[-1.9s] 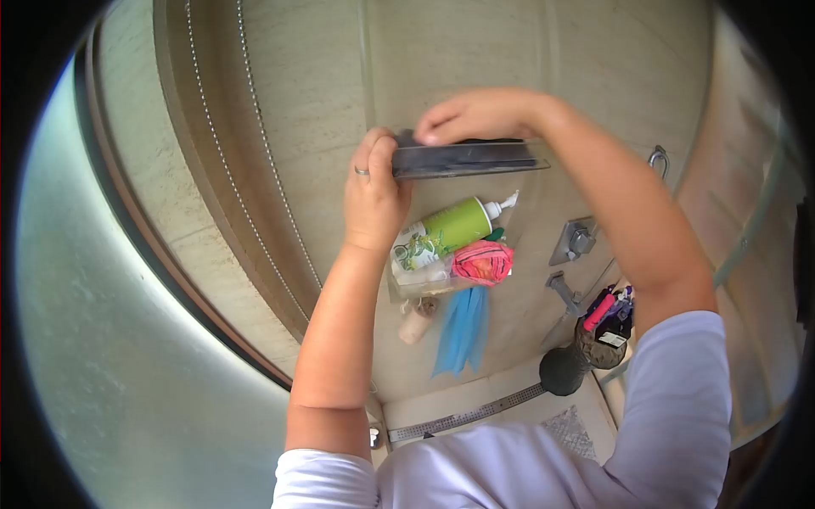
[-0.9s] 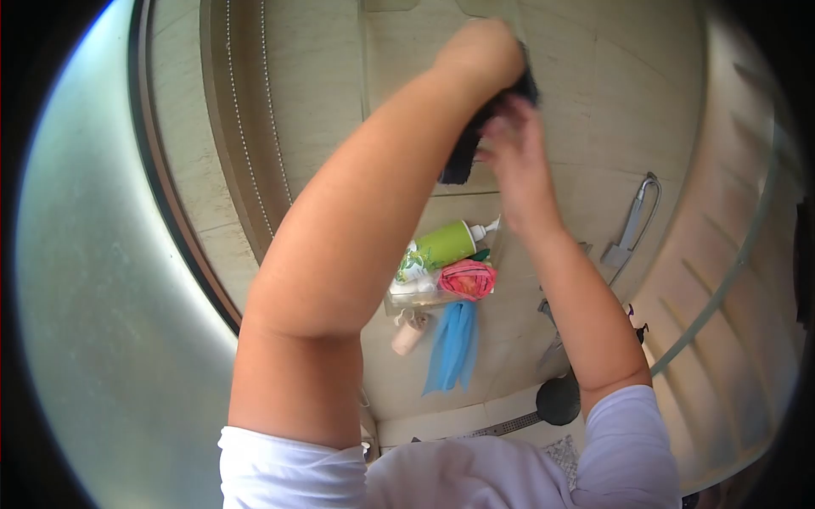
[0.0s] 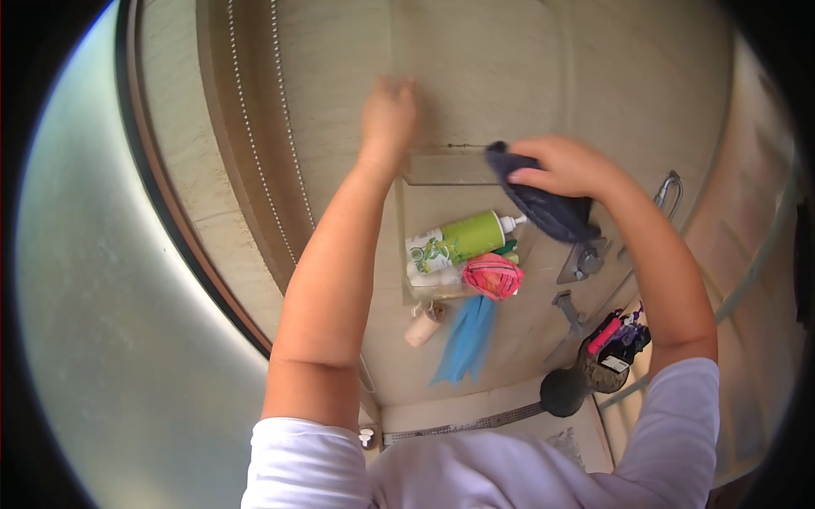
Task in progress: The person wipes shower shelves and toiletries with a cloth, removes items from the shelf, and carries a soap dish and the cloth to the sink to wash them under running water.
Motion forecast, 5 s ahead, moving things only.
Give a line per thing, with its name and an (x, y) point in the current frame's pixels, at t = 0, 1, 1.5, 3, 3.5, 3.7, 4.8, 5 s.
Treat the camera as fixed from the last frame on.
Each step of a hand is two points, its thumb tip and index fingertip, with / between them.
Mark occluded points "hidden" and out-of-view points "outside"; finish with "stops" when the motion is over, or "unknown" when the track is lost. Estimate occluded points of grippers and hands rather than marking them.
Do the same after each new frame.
dark grey cloth: (545, 201) (604, 183) (640, 108) (480, 57) (448, 39) (453, 90) (395, 144) (447, 102)
left hand: (409, 80)/(400, 92) (412, 77)/(410, 94) (409, 81)/(405, 94) (409, 82)/(401, 93) (407, 84)/(401, 97) (402, 83)/(396, 91) (383, 148)/(378, 138) (396, 151)/(389, 140)
right hand: (515, 180)/(517, 164) (642, 136)/(634, 126) (618, 72)/(628, 65) (427, 43)/(421, 6) outside (370, 18)/outside (384, 132)/(419, 143) (478, 36)/(474, 64)

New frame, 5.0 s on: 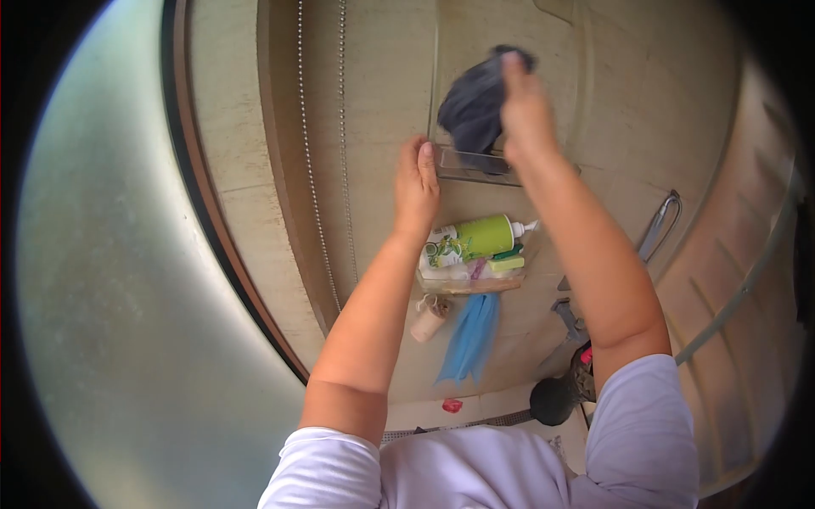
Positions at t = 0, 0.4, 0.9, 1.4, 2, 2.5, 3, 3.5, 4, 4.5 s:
dark grey cloth: (478, 108) (434, 174) (563, 196) (470, 206) (645, 206) (488, 159) (532, 167) stops
left hand: (428, 146)/(420, 137) (446, 152)/(438, 129) (429, 147)/(415, 134) (433, 148)/(417, 133) (426, 145)/(421, 140) (426, 146)/(422, 140) (542, 148)/(515, 146) (571, 147)/(546, 167) (568, 146)/(539, 171) (572, 144)/(549, 172)
right hand: (514, 53)/(504, 77) (434, 169)/(449, 139) (560, 185)/(566, 165) (450, 171)/(473, 158) (671, 179)/(656, 166) (482, 134)/(483, 123) (535, 122)/(532, 119) (560, 178)/(571, 161) stops

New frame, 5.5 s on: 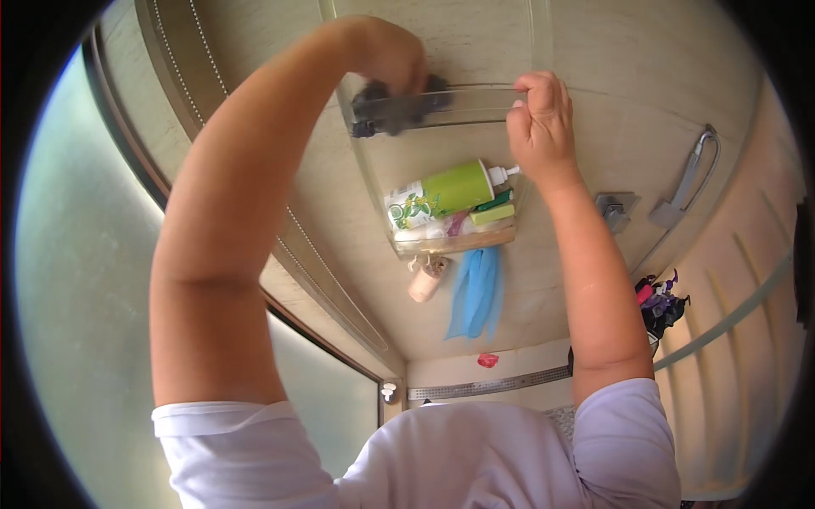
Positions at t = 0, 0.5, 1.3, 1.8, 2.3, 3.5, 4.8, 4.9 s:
dark grey cloth: (397, 106) (168, 102) (335, 140) (366, 150) (348, 197) (343, 232) (499, 286) (523, 281)
green pump bottle: (444, 195) (444, 195) (444, 195) (444, 195) (444, 195) (478, 250) (603, 289) (595, 289)
left hand: (416, 96)/(418, 92) (134, 22)/(151, 17) (372, 163)/(348, 133) (372, 156)/(353, 131) (376, 196)/(354, 180) (360, 263)/(351, 217) (479, 242)/(511, 241) (504, 268)/(528, 267)
right hand: (518, 104)/(519, 84) (513, 105)/(510, 89) (449, 93)/(473, 100) (450, 96)/(473, 101) (485, 198)/(507, 193) (470, 233)/(546, 191) (572, 305)/(621, 273) (567, 309)/(622, 273)

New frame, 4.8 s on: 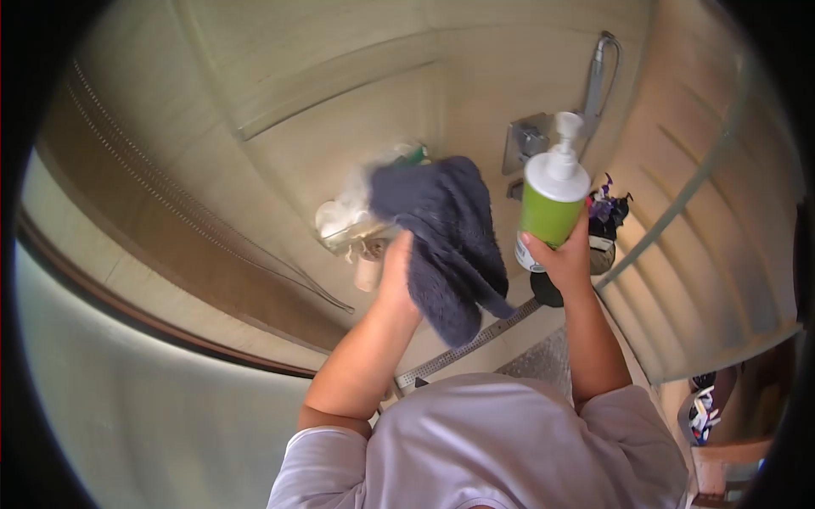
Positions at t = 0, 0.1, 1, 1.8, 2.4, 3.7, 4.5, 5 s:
dark grey cloth: (446, 242) (468, 227) (481, 245) (458, 230) (462, 225) (465, 234) (476, 265) (470, 263)
green pump bottle: (551, 207) (545, 211) (520, 227) (505, 250) (499, 275) (518, 222) (508, 233) (506, 253)
left hand: (408, 204)/(441, 193) (444, 221)/(467, 213) (501, 196)/(498, 199) (466, 206)/(471, 185) (468, 198)/(474, 182) (503, 251)/(495, 205) (498, 252)/(484, 202) (465, 201)/(477, 210)
right hand: (526, 235)/(563, 188) (523, 240)/(565, 186) (510, 258)/(535, 196) (509, 316)/(514, 232) (529, 330)/(475, 276) (493, 263)/(520, 190) (493, 285)/(496, 216) (491, 295)/(505, 227)

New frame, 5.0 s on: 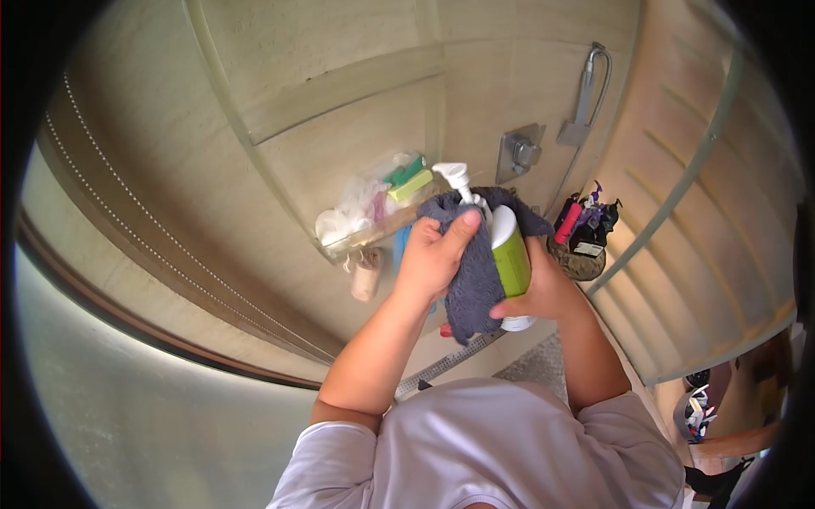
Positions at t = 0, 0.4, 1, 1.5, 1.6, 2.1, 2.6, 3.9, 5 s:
dark grey cloth: (474, 267) (497, 283) (472, 275) (467, 254) (475, 307) (492, 305) (502, 308) (557, 264) hidden
green pump bottle: (507, 257) (533, 209) (533, 203) (499, 259) (493, 272) (534, 266) (569, 243) (562, 239) (569, 220)
bright pink bottle: (568, 223) (568, 223) (568, 223) (568, 223) (568, 223) (568, 223) (568, 223) (568, 223) (581, 241)
left hand: (468, 208)/(480, 217) (527, 285)/(520, 244) (507, 248)/(497, 212) (467, 228)/(490, 242) (481, 247)/(504, 269) (499, 278)/(501, 286) (499, 294)/(497, 297) (569, 256)/(556, 239) (577, 228)/(563, 214)
right hand: (494, 298)/(504, 234) (529, 230)/(534, 185) (561, 158)/(559, 149) (495, 267)/(503, 246) (487, 276)/(494, 256) (550, 265)/(554, 257) (582, 233)/(583, 228) (573, 232)/(566, 225) (584, 237)/(587, 228)

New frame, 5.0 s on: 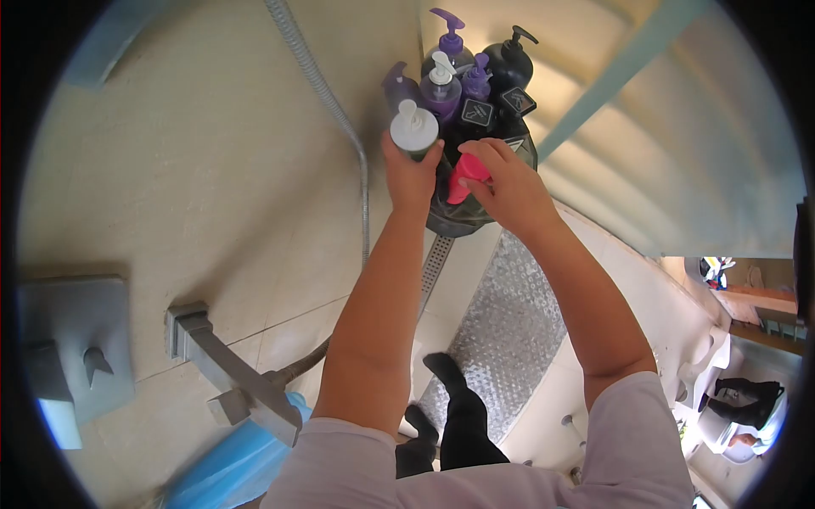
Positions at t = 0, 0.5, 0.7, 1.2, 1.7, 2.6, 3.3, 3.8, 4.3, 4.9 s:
dark grey cloth: hidden hidden (426, 267) (415, 420) (384, 489) (448, 111) (436, 115) (435, 116) (434, 107) (536, 302)
green pump bottle: (414, 134) (418, 144) (418, 139) (418, 139) (418, 139) (421, 123) (429, 128) (425, 132) (430, 126) (422, 140)
bright pink bottle: (466, 177) (450, 162) (447, 156) (442, 160) stops
left hand: (442, 143)/(393, 126) (426, 170)/(375, 152) (434, 252)/(400, 238) (429, 425)/(417, 402) (366, 479)/(360, 466) (415, 130)/(404, 107) (418, 128)/(422, 115) (418, 129)/(419, 114) (422, 121)/(421, 112) (443, 250)/(431, 243)
right hand: (469, 182)/(467, 151) (454, 164)/(450, 132) (448, 153)/(446, 122) (450, 169)/(452, 119) (433, 306)/(441, 282) (433, 95)/(433, 73) (434, 115)/(419, 98) (431, 118)/(415, 101) (435, 111)/(413, 91) (528, 306)/(530, 279)

